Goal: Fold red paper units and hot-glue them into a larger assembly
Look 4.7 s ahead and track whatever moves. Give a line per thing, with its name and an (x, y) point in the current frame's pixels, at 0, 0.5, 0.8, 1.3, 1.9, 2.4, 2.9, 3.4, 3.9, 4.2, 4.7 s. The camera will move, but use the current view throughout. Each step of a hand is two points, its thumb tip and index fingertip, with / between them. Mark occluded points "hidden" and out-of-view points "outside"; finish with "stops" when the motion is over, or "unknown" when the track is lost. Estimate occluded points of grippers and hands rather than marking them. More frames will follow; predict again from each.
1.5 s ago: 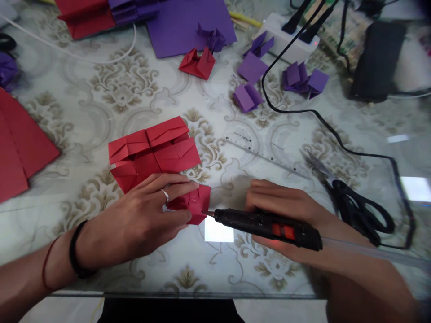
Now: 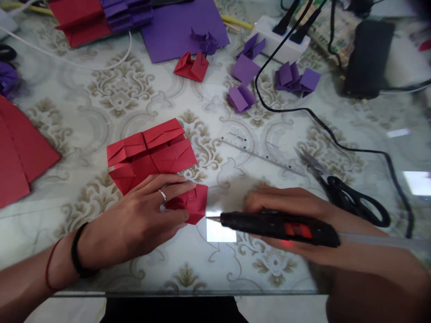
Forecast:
black hot glue gun: (283, 227) (257, 166) (258, 163) stops
left hand: (178, 215)/(187, 219) (190, 211)/(194, 202) (191, 204)/(200, 194) (191, 203)/(200, 195) (192, 203)/(197, 199) (192, 202)/(197, 198) (193, 203)/(200, 196) (192, 204)/(199, 198) (192, 204)/(199, 197) (189, 201)/(202, 183) (186, 212)/(199, 195)
right hand: (253, 235)/(257, 233) (276, 180)/(264, 168) (231, 220)/(201, 219) (220, 217)/(203, 213) (219, 217)/(204, 212) (217, 223)/(208, 219) (214, 225)/(208, 222) (222, 204)/(208, 193) (227, 199)/(211, 192) (230, 190)/(219, 186) (202, 188)/(197, 186)

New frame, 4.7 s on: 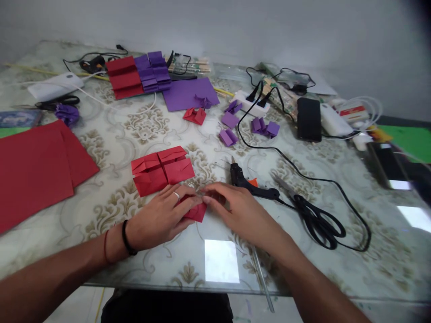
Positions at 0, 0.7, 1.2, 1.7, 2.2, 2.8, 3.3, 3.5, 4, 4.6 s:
small folded red paper unit: (194, 210) (205, 202) (204, 207) (203, 207) (201, 206) (199, 205) stops
left hand: (192, 215)/(202, 201) (209, 199)/(202, 193) (205, 205)/(205, 196) (203, 205)/(203, 194) (202, 201)/(200, 191) (199, 201)/(198, 191) (197, 199)/(194, 188) (197, 198)/(194, 187) (198, 201)/(197, 187) (197, 198)/(194, 184)
right hand: (204, 196)/(200, 195) (215, 198)/(218, 206) (201, 211)/(211, 217) (201, 213)/(213, 220) (200, 216)/(212, 218) (211, 200)/(203, 196) (233, 183)/(229, 193) (220, 196)/(218, 199) (203, 204)/(202, 211) (239, 188)/(240, 213)

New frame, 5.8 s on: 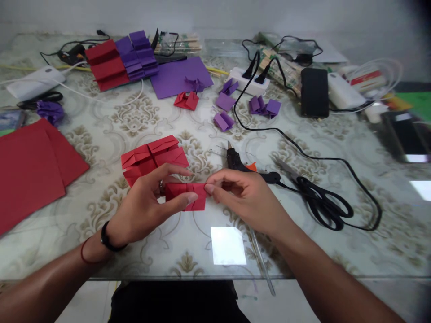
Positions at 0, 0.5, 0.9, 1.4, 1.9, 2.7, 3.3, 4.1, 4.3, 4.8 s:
small folded red paper unit: (187, 196) (184, 206) (184, 204) (184, 206) (182, 198) (181, 197) (181, 198) (186, 200) (190, 209) (187, 203)
left hand: (195, 195)/(189, 176) (194, 198)/(197, 190) (196, 197)/(200, 192) (197, 198)/(198, 194) (194, 189)/(192, 181) (192, 188)/(191, 181) (189, 187)/(186, 175) (193, 198)/(176, 213) (193, 204)/(179, 219) (193, 200)/(177, 213)
right hand: (204, 185)/(206, 192) (212, 187)/(215, 199) (202, 195)/(202, 201) (210, 194)/(209, 198) (203, 185)/(201, 189) (227, 162)/(238, 190) (211, 182)/(224, 194) (196, 198)/(207, 211) (199, 192)/(203, 203) (208, 177)/(206, 188)

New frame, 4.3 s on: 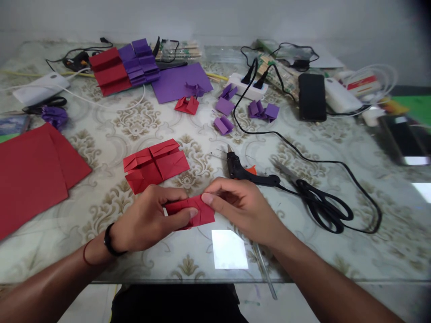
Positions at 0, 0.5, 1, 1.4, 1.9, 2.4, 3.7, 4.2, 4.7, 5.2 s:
black hot glue gun: (237, 169) (237, 169) (237, 169) (237, 169) (237, 169) (237, 169) (237, 169) (239, 175) (272, 185) (234, 196)
small folded red paper unit: (191, 212) (188, 206) (184, 192) (185, 194) (180, 191) (183, 193) (187, 204) (186, 208) (191, 209) (194, 204)
left hand: (194, 207)/(180, 222) (194, 204)/(178, 215) (190, 191)/(180, 204) (189, 192)/(180, 204) (187, 190)/(178, 200) (188, 192)/(183, 199) (184, 185)/(187, 179) (182, 211)/(184, 195) (186, 200)/(192, 199) (198, 212)/(198, 204)
right hand: (200, 196)/(204, 207) (209, 181)/(206, 192) (205, 192)/(207, 206) (199, 196)/(207, 204) (208, 187)/(208, 196) (209, 192)/(204, 197) (212, 192)/(229, 210) (252, 185)/(243, 171) (249, 195)/(257, 193) (226, 209)/(232, 215)

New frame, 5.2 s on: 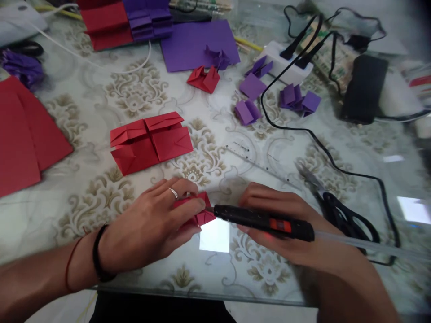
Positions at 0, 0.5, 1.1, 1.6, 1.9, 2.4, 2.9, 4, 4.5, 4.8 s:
black hot glue gun: (268, 222) (254, 219) (251, 218) (250, 218) (254, 219) (259, 216) (260, 211) (264, 212) (262, 210) (262, 206)
left hand: (203, 222)/(204, 211) (196, 216)/(204, 208) (194, 214)/(206, 202) (193, 215)/(203, 211) (193, 213)/(203, 205) (194, 213)/(206, 205) (191, 212)/(204, 203) (192, 210)/(207, 200) (194, 212)/(206, 205) (192, 213)/(205, 206)
right hand: (238, 222)/(246, 231) (230, 219)/(241, 227) (229, 218)/(246, 228) (231, 217)/(247, 229) (234, 216)/(251, 229) (238, 214)/(259, 229) (243, 212)/(262, 226) (244, 212)/(254, 221) (244, 209)/(254, 219) (237, 205)/(254, 216)

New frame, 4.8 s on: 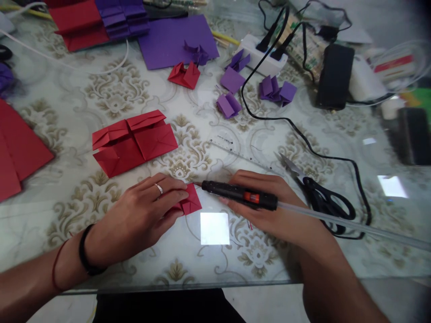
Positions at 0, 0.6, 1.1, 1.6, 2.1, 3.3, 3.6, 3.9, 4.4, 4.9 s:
black hot glue gun: (242, 195) (238, 163) (233, 158) (233, 158) (233, 158) (235, 163) (236, 164) (267, 160) (268, 174) (228, 190)
small folded red paper unit: (187, 200) (186, 200) (183, 200) (185, 201) (186, 201) (177, 191) (177, 190) (169, 190) stops
left hand: (180, 208)/(192, 200) (180, 207)/(187, 203) (181, 209)/(193, 195) (177, 207)/(183, 204) (176, 207)/(182, 205) (173, 199)/(179, 198) (170, 195)/(172, 194) (158, 176)/(158, 182) (164, 188)/(163, 202) (164, 181)/(161, 193)
right hand: (221, 196)/(237, 206) (246, 174)/(242, 161) (222, 202)/(190, 198) (217, 197)/(191, 189) (214, 196)/(193, 186) (243, 178)/(242, 161) (248, 176)/(245, 162) (255, 174)/(261, 170) (233, 180)/(223, 178) (205, 199)/(214, 210)

